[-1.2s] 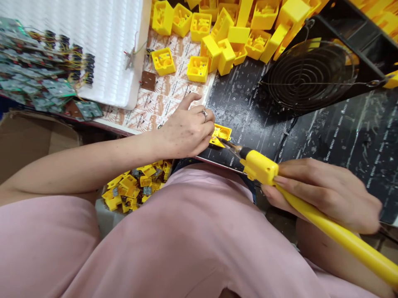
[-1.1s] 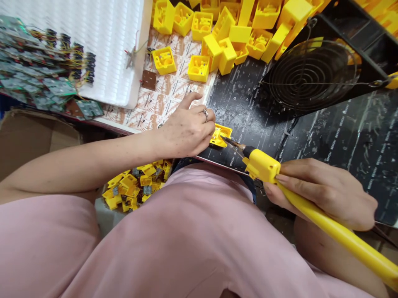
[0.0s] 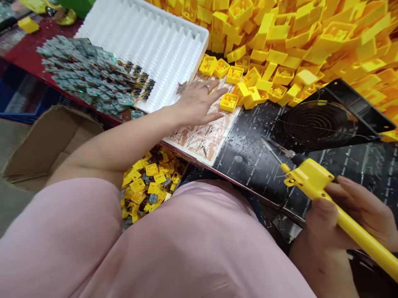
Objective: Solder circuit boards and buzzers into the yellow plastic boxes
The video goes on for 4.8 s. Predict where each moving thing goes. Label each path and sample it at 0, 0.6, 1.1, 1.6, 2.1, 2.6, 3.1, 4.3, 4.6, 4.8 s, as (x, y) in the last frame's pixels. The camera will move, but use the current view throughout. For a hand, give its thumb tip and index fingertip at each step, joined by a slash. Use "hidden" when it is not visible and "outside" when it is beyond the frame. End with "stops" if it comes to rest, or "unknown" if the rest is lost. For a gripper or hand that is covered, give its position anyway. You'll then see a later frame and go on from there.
yellow soldering gun: (312, 179) (307, 158) (288, 157) (270, 146) (253, 135) (301, 157) hidden (277, 182) (275, 181) (273, 180)
yellow plastic box: (216, 115) (226, 142) (221, 149) (228, 154) stops
yellow plastic box: (229, 102) (229, 102) (249, 162) (249, 162) (242, 159) (252, 160) stops
left hand: (224, 118)/(231, 89) (225, 151)/(239, 138) (221, 156)/(222, 135) (216, 120)/(212, 98) (210, 112)/(209, 113) (217, 146)/(215, 149) (219, 151)/(217, 153) stops
right hand: (308, 193)/(347, 182) (272, 176)/(274, 163) (251, 175)/(263, 161) (244, 169)/(250, 152) (229, 165)/(233, 147) (254, 176)/(262, 165) unknown

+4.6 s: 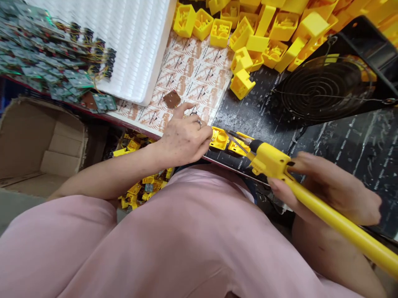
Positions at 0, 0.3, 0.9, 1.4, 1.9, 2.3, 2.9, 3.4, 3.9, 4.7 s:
yellow soldering gun: (266, 165) (263, 164) (262, 162) (249, 159) (298, 150) (289, 128) (269, 119) (309, 165) (280, 169) (262, 167)
yellow plastic box: (218, 138) (219, 139) (219, 139) (221, 138) (220, 139) (218, 139) (218, 139) (208, 141) (210, 143) hidden
yellow plastic box: (240, 144) (240, 144) (240, 144) (240, 144) (240, 144) (240, 144) (240, 144) (240, 144) (240, 144) (229, 142)
left hand: (208, 136)/(205, 140) (209, 136)/(204, 141) (209, 130)/(208, 133) (210, 131)/(207, 131) (209, 131)/(206, 130) (179, 101)/(185, 101) (186, 109)/(191, 106) (211, 128)/(211, 134) (216, 129)/(210, 136) (223, 125)/(211, 141)

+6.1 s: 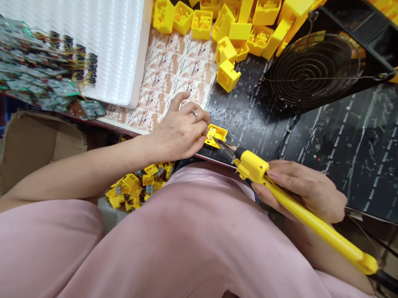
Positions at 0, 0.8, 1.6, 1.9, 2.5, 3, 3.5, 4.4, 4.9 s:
yellow soldering gun: (266, 163) (247, 167) (312, 157) (305, 151) (335, 147) (231, 113) (239, 104) (263, 112) (228, 102)
yellow plastic box: hidden hidden (198, 137) (129, 158) hidden hidden hidden hidden hidden
yellow plastic box: (216, 137) (217, 137) (215, 137) (151, 158) hidden hidden hidden hidden hidden
yellow plastic box: (228, 75) (228, 75) (228, 75) (228, 75) (231, 123) (210, 138) (223, 130) (235, 136) (218, 133)
yellow plastic box: (226, 50) (226, 50) (226, 50) (226, 50) (225, 107) (214, 108) (199, 130) (205, 132) (205, 132)
green circuit board with buzzer: (93, 108) (93, 108) (93, 108) (93, 108) (93, 108) (93, 108) (93, 108) (79, 88) (175, 127)
left hand: (205, 133)/(202, 136) (212, 134)/(204, 135) (209, 148)/(226, 124) (170, 151)/(180, 125) (222, 117)/(228, 106) (207, 112)/(216, 95) (199, 137)/(206, 116) (70, 54)/(74, 65) (183, 115)/(190, 111)

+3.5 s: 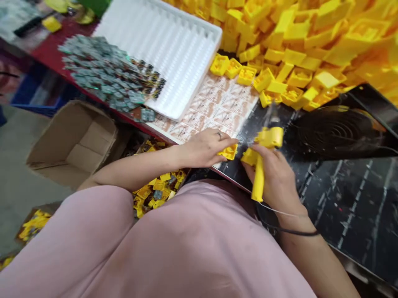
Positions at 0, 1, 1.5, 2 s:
yellow soldering gun: (269, 139) (290, 150) (261, 135) (310, 174)
yellow plastic box: (250, 156) (259, 164) (246, 158) (257, 159)
green circuit board with buzzer: (147, 115) (150, 101) (208, 144) hidden
left hand: (224, 157)/(234, 141) (155, 80)/(149, 84) (219, 137)/(223, 134) (221, 142)/(220, 144)
right hand: (245, 160)/(248, 146) (253, 170)/(265, 156) (231, 161)/(236, 145) (313, 200)/(346, 172)

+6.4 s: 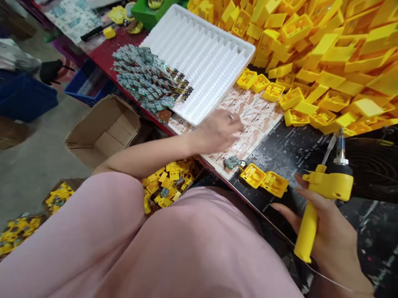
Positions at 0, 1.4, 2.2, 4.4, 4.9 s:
yellow soldering gun: (330, 184) (359, 227) (318, 228) (321, 221) (312, 216)
yellow plastic box: (274, 184) (274, 184) (264, 173) stops
yellow plastic box: (253, 175) (245, 171) (252, 178) stops
left hand: (234, 136)/(234, 132) (249, 162)/(246, 164) (256, 165)/(248, 167) stops
right hand: (270, 202)/(291, 184) (333, 239)/(394, 235) (314, 240)/(355, 239) (320, 238)/(336, 245) unknown

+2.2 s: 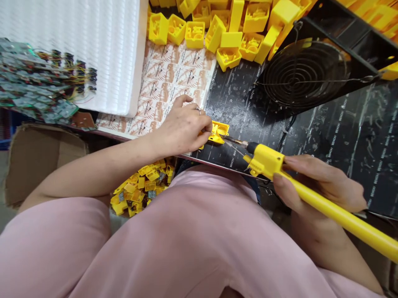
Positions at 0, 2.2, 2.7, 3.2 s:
yellow soldering gun: (266, 161) (269, 153) (262, 153) (255, 153)
right hand: (268, 172)/(289, 157) (271, 169)/(283, 168) unknown

